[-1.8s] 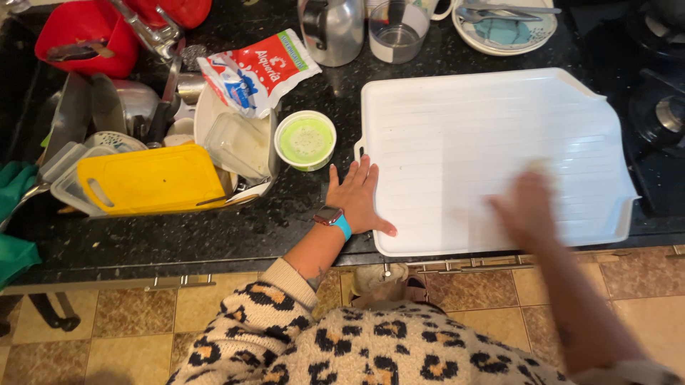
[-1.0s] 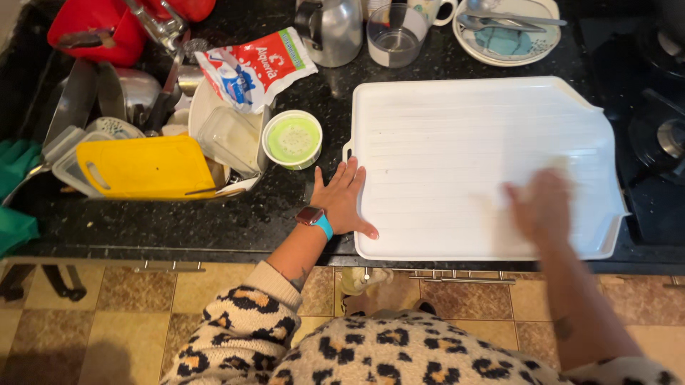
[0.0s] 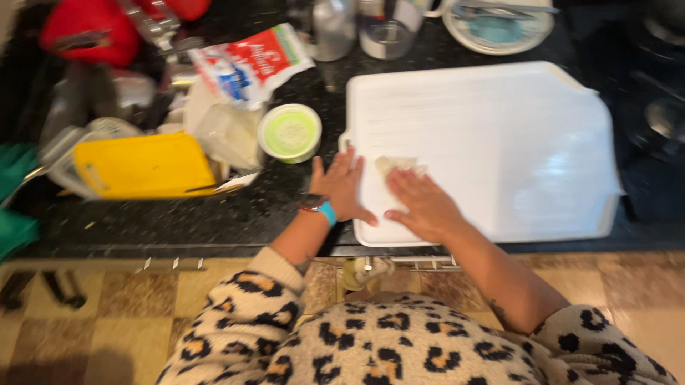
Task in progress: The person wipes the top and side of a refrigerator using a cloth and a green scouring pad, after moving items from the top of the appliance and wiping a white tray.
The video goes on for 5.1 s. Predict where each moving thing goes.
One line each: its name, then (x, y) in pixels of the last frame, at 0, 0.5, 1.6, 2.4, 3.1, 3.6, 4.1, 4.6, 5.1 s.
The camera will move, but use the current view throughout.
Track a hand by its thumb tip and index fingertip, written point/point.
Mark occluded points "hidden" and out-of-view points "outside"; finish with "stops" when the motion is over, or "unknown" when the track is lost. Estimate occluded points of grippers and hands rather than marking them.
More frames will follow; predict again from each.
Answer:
beige wiping cloth: (399, 172) (590, 170) (526, 209) (374, 193) hidden hidden (338, 145) (347, 120) (344, 101)
left hand: (380, 222)/(361, 159) (379, 226)/(356, 163) (418, 252)/(362, 182) (377, 223)/(355, 187) (359, 222)/(355, 179) (377, 222)/(371, 180) (403, 251)/(375, 180) stops
right hand: (389, 217)/(391, 180) (554, 186)/(585, 162) (551, 275)/(520, 227) (369, 242)/(354, 208) (346, 99)/(358, 79) (373, 126)/(357, 112) (356, 163)/(340, 155) (368, 134)/(345, 132) (372, 112)/(344, 105)

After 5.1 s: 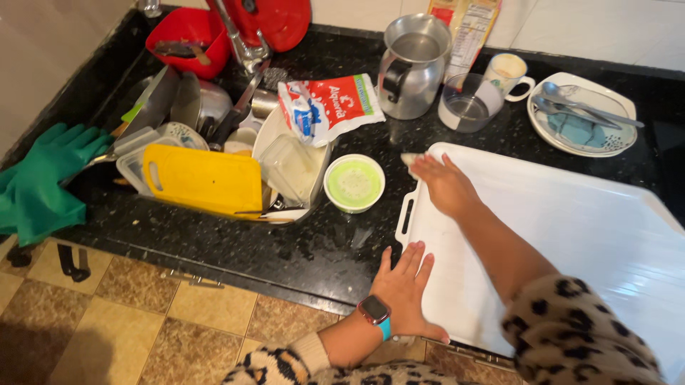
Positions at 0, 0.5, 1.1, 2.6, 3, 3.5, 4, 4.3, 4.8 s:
beige wiping cloth: (412, 161) (505, 149) (651, 189) (454, 334) (460, 328) outside outside outside outside
left hand: (452, 343)/(432, 255) (451, 342)/(427, 253) (467, 342)/(431, 249) (415, 266)/(412, 235) (433, 265)/(429, 242) (529, 318)/(527, 315) outside outside outside
right hand: (438, 179)/(412, 166) (504, 170)/(498, 152) (625, 208)/(624, 186) (426, 327)/(417, 319) (475, 301)/(466, 280) (603, 373)/(593, 359) outside outside outside

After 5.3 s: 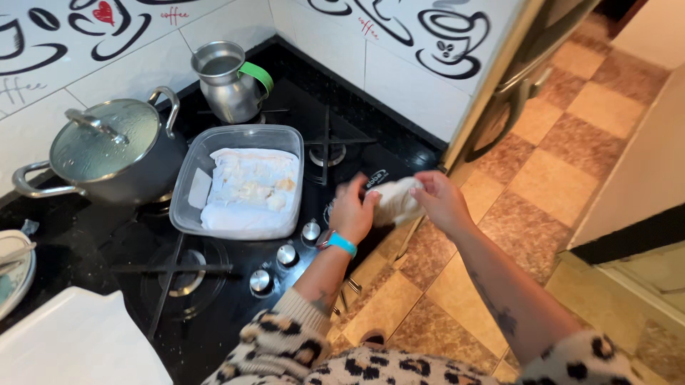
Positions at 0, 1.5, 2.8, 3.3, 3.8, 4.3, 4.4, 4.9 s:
beige wiping cloth: (395, 200) (406, 178) (406, 178) (406, 178) (406, 178) hidden hidden hidden
left hand: (377, 196)/(365, 176) outside outside outside outside outside outside outside
right hand: (414, 192)/(420, 176) outside outside outside outside outside outside outside

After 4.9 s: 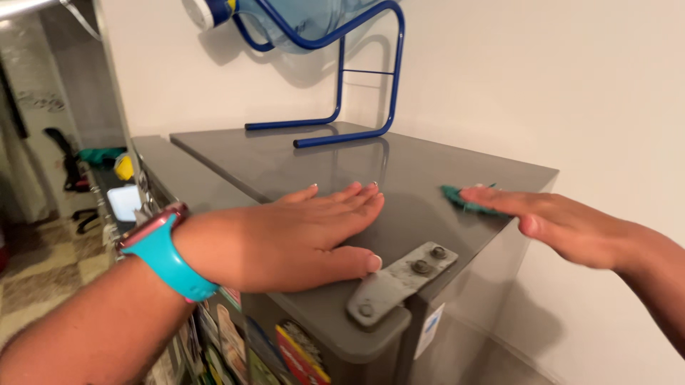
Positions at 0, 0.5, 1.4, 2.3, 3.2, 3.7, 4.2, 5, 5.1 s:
green scouring pad: (471, 200) (493, 193) (493, 184) (446, 149) (390, 160) (429, 141) (350, 158) (351, 173) (363, 165)
left hand: (374, 260)/(380, 196) (392, 223)/(374, 158) (342, 162)/(318, 130) (309, 152)/(273, 146) (317, 135)/(278, 143) (315, 122)/(274, 129) (309, 118)/(269, 126) (287, 97)/(258, 117) (278, 84)/(260, 108)
right hand: (522, 222)/(462, 199) (546, 211)/(485, 190) (547, 191)/(486, 179) (463, 147)/(442, 151) (423, 156)/(393, 159) (433, 130)/(429, 151) (383, 156)/(351, 158) (393, 167)/(349, 169) (398, 158)/(362, 164)

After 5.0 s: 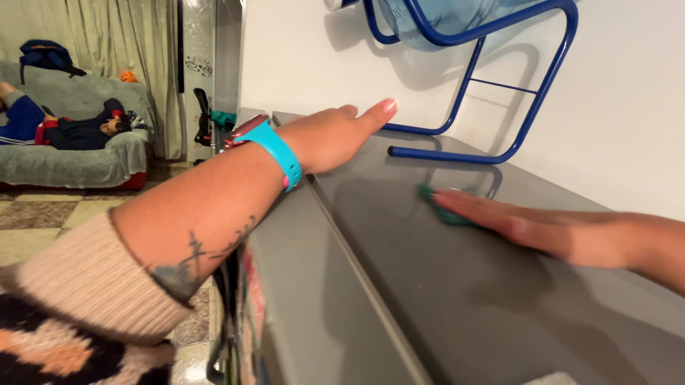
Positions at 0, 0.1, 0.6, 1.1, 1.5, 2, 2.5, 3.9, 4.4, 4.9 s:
green scouring pad: (445, 207) (462, 201) (308, 176) (346, 180) (488, 214) (481, 265) (598, 348) outside outside outside
left hand: (393, 99)/(355, 116) (386, 80)/(360, 105) (346, 52)/(344, 91) (350, 59)/(348, 97) (366, 62)/(349, 88) (377, 79)/(354, 91) (368, 89)/(349, 79) (497, 317)/(455, 293) (465, 299)/(451, 321) (473, 302)/(450, 318)
right hand: (508, 219)/(443, 199) (517, 206)/(461, 197) (365, 191)/(328, 181) (376, 196)/(357, 180) (524, 224)/(489, 214) outside/(421, 287) outside/(593, 334) outside outside outside

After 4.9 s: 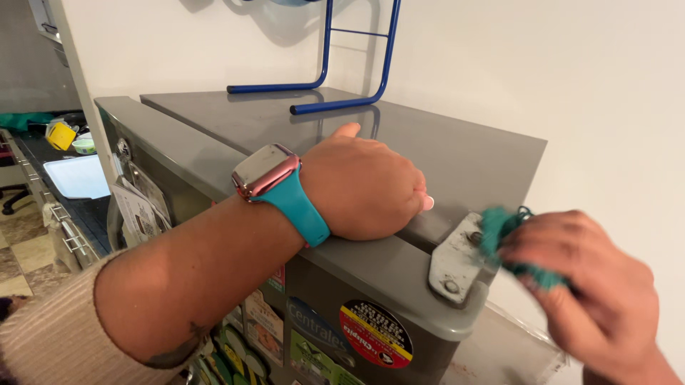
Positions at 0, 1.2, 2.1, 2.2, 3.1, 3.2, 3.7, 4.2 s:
green scouring pad: (512, 244) (497, 196) (486, 265) (497, 254) (534, 203) (518, 219) (523, 219) (540, 206)
left hand: (425, 195)/(407, 216) (423, 191)/(407, 209) (428, 190)/(416, 206) (434, 184)/(422, 194) (524, 283)/(490, 244) (525, 283)/(494, 238) (545, 253)/(512, 215) (515, 281)/(513, 263)
right hand: (536, 275)/(509, 257) (511, 187)/(484, 194) (540, 350)/(549, 309) (486, 353)/(509, 255) (536, 249)/(533, 187) (525, 264)/(528, 197) (571, 244)/(541, 188) (533, 249)/(532, 191)

